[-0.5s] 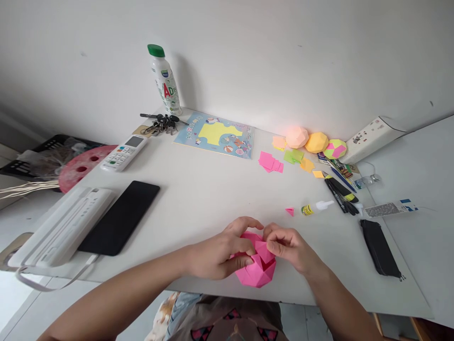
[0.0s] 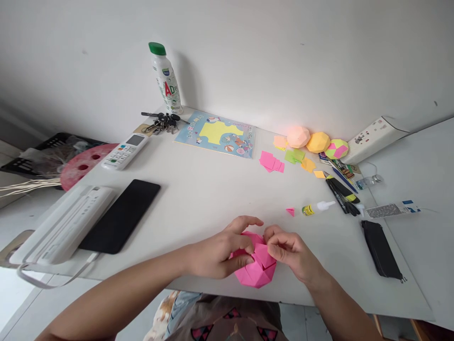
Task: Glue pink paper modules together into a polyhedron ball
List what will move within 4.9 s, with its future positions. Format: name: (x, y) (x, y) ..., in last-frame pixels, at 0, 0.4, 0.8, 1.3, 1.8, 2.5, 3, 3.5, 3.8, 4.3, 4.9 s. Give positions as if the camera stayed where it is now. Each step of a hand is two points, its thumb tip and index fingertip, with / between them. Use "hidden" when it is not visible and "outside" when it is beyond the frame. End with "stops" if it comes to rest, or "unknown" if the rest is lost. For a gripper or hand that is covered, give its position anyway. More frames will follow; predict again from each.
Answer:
folded pink paper module: (263, 255) (262, 256) (261, 258) (260, 258) (260, 257) (258, 255) (258, 256) (257, 255) (255, 256) (255, 251) (255, 251)
left hand: (252, 260)/(250, 267) (250, 261)/(247, 266) (250, 263)/(245, 269) (251, 264)/(248, 268) (251, 264)/(245, 267) (251, 262)/(255, 267) (253, 260)/(258, 263) (256, 263)/(255, 266) (257, 271)/(255, 270) (258, 262)/(259, 260) (258, 264)/(262, 260)
right hand: (267, 245)/(270, 259) (266, 249)/(271, 265) (266, 252)/(272, 268) (265, 253)/(271, 267) (264, 253)/(270, 267) (258, 258)/(263, 270) (256, 259)/(256, 269) (257, 258)/(259, 271) (256, 256)/(257, 268) (260, 257)/(264, 267) (262, 266)/(258, 248)

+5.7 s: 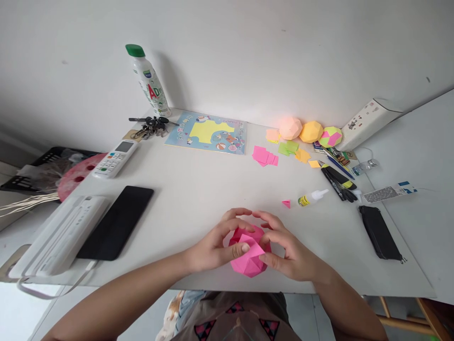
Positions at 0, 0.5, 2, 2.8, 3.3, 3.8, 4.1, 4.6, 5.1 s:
folded pink paper module: (250, 246) (242, 251) (239, 228) (239, 225) (239, 228) stops
small glue bottle with yellow label: (310, 198) (310, 198) (310, 198) (286, 228) (283, 231) (285, 233) (284, 233) stops
left hand: (251, 246)/(258, 237) (251, 259)/(241, 257) (244, 228)/(240, 236) (245, 222)/(242, 234) (245, 225)/(245, 236) stops
right hand: (260, 256)/(258, 254) (257, 252)/(258, 254) (316, 201)/(330, 188) (283, 236)/(285, 222) (280, 239)/(277, 223) (283, 236)/(280, 228) (285, 229)/(280, 229) (283, 228)/(279, 230) (282, 231)/(278, 231)

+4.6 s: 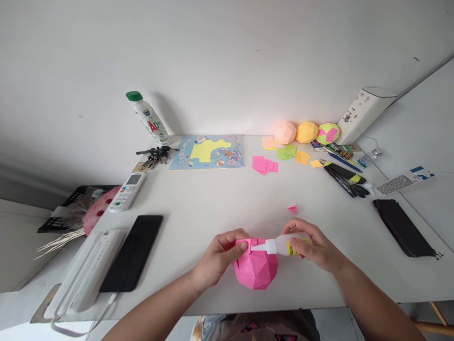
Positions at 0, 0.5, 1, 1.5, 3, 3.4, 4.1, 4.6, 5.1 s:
pink paper polyhedron ball: (255, 265) (255, 265) (256, 265) (257, 266) (256, 267) (258, 269) (258, 271) (258, 272) (259, 278)
folded pink paper module: (243, 245) (243, 245) (244, 246) (245, 248) (245, 248) (247, 253) (248, 256) (248, 257) hidden
small glue bottle with yellow label: (289, 245) (288, 247) (287, 247) (288, 247) (297, 212) (313, 201) (323, 196) (320, 200) (320, 200)
left hand: (248, 241)/(252, 252) (248, 242)/(252, 252) (249, 242)/(253, 253) (250, 245)/(253, 255) (249, 244)/(250, 256) (252, 251)/(253, 262) (252, 253)/(251, 264) (253, 257)/(254, 265) (259, 271)/(260, 279)
right hand: (287, 238)/(286, 240) (286, 241)/(285, 241) (287, 239)/(286, 242) (286, 232)/(287, 242) (290, 217)/(295, 207) (300, 203)/(309, 197) (310, 198)/(320, 193) (316, 204)/(331, 190) (269, 291)/(267, 271)

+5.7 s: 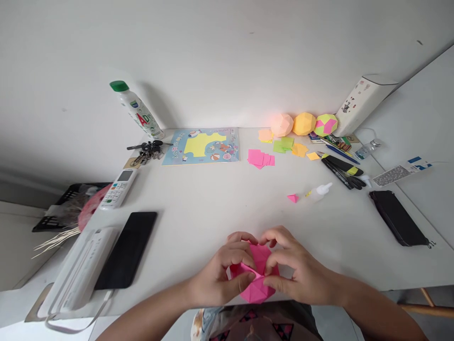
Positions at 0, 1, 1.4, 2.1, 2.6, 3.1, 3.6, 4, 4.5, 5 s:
left hand: (257, 275)/(255, 283) (259, 273)/(258, 282) (256, 275)/(254, 282) (255, 273)/(246, 284) (254, 276)/(248, 286) (254, 275)/(249, 285) (254, 273)/(251, 284) (253, 273)/(253, 284) (253, 275)/(250, 288) (250, 279)/(251, 291)
right hand: (263, 280)/(271, 281) (262, 281)/(274, 285) (260, 296)/(274, 286) (261, 288)/(271, 285) (260, 283)/(269, 287) (260, 283)/(268, 288) (260, 282)/(269, 287) (260, 281)/(269, 286) (259, 280)/(268, 287) (258, 278)/(267, 288)

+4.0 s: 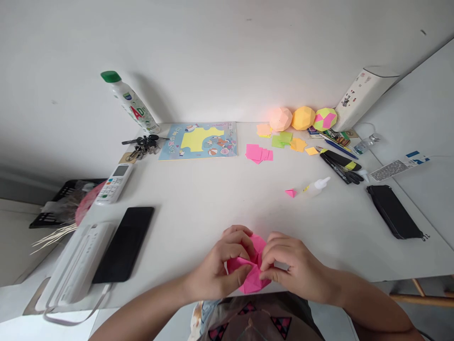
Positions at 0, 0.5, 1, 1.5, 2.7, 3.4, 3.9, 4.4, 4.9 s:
pink paper polyhedron ball: (251, 265) (250, 266) (249, 267) (250, 266) (255, 241) (253, 233) (253, 241) (252, 253) (252, 257)
left hand: (250, 265)/(250, 276) (250, 268)/(247, 280) (247, 271)/(248, 283) (249, 272)/(247, 284) (252, 274)/(240, 212) (257, 263)/(245, 210) (250, 251)/(253, 236) (249, 265)/(241, 262) (252, 271)/(244, 268)
right hand: (257, 274)/(266, 278) (256, 272)/(265, 279) (255, 270)/(263, 280) (255, 272)/(264, 281) (272, 244)/(288, 253) (267, 249)/(274, 244) (264, 252)/(268, 247) (259, 258)/(264, 257) (255, 266)/(258, 267)

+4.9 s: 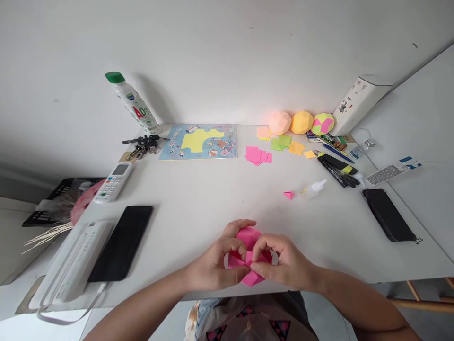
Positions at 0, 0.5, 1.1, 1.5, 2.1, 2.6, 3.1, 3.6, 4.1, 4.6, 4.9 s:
pink paper polyhedron ball: (250, 257) (249, 252) (248, 254) (247, 254) (253, 239) (252, 236) (253, 238) (253, 238) (252, 239) (256, 244) (255, 249)
left hand: (250, 271)/(241, 267) (249, 271)/(246, 258) (255, 274)/(244, 272) (256, 274)/(250, 272) (251, 258)/(242, 211) (251, 255)/(246, 212) (253, 258)/(247, 213) (254, 259)/(247, 213) (253, 257)/(247, 214) (255, 263)/(252, 218) (253, 269)/(258, 246)
right hand: (252, 266)/(256, 266) (253, 257)/(259, 261) (253, 262)/(259, 261) (253, 265)/(258, 266) (266, 246)/(277, 246) (265, 244)/(268, 237) (263, 244)/(268, 241) (263, 243)/(269, 242) (264, 241)/(267, 239) (264, 240)/(264, 241) (265, 250)/(265, 253)

